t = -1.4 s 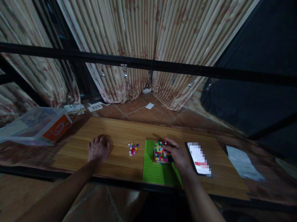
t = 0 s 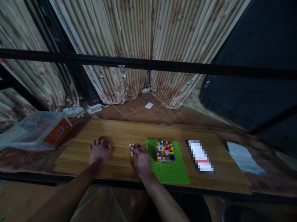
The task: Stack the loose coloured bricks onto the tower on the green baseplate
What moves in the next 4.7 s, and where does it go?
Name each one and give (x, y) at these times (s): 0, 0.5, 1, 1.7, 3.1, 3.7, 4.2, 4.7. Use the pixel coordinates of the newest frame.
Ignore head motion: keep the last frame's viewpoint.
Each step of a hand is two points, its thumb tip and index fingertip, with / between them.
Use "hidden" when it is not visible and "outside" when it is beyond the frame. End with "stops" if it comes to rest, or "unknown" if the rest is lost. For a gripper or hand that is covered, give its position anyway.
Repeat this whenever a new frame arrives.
small pale pink brick: (136, 154) (140, 159) (173, 154) hidden hidden hidden hidden hidden
small purple brick: (139, 145) (139, 145) (139, 145) (139, 145) (139, 145) (138, 146) (148, 147) hidden
right hand: (136, 153)/(131, 151) (142, 158)/(136, 157) (173, 155)/(171, 153) (167, 145)/(163, 143) (166, 142)/(165, 141) (142, 146)/(137, 147) (149, 148)/(146, 146) (172, 145)/(168, 145)

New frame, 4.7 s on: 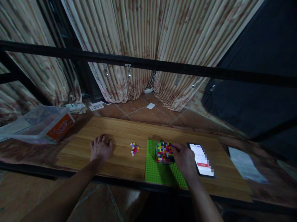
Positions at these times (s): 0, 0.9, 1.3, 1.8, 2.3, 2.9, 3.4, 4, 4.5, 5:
small orange brick: (136, 150) (136, 150) (136, 150) (136, 150) (136, 150) (138, 150) (170, 148) hidden hidden hidden
right hand: (174, 147)/(170, 146) (174, 143)/(173, 143) (170, 142)/(168, 143) (169, 143)/(168, 143) (143, 151)/(138, 151) (141, 151)/(136, 152) (172, 150)/(169, 148) (173, 146)/(169, 145) (175, 146)/(174, 144) (171, 143)/(169, 143)

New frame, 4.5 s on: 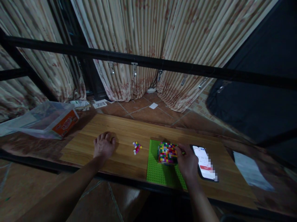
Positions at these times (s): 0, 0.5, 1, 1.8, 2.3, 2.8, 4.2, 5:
small yellow brick: (141, 147) (141, 147) (141, 147) (141, 147) (146, 151) (181, 155) hidden hidden
right hand: (178, 147)/(176, 145) (174, 144)/(172, 144) (174, 144)/(172, 144) (142, 148)/(139, 148) (147, 153)/(143, 153) (181, 155)/(179, 154) (176, 147)/(177, 142) (138, 155)/(135, 154)

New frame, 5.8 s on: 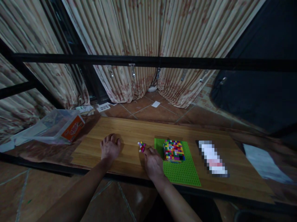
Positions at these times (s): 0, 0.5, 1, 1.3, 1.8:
small white brick: (150, 151) (171, 150) (182, 143) hidden hidden
right hand: (147, 154)/(142, 150) (172, 150)/(168, 148) (181, 144)/(181, 143) (181, 144)/(181, 141) (180, 143)/(181, 138)

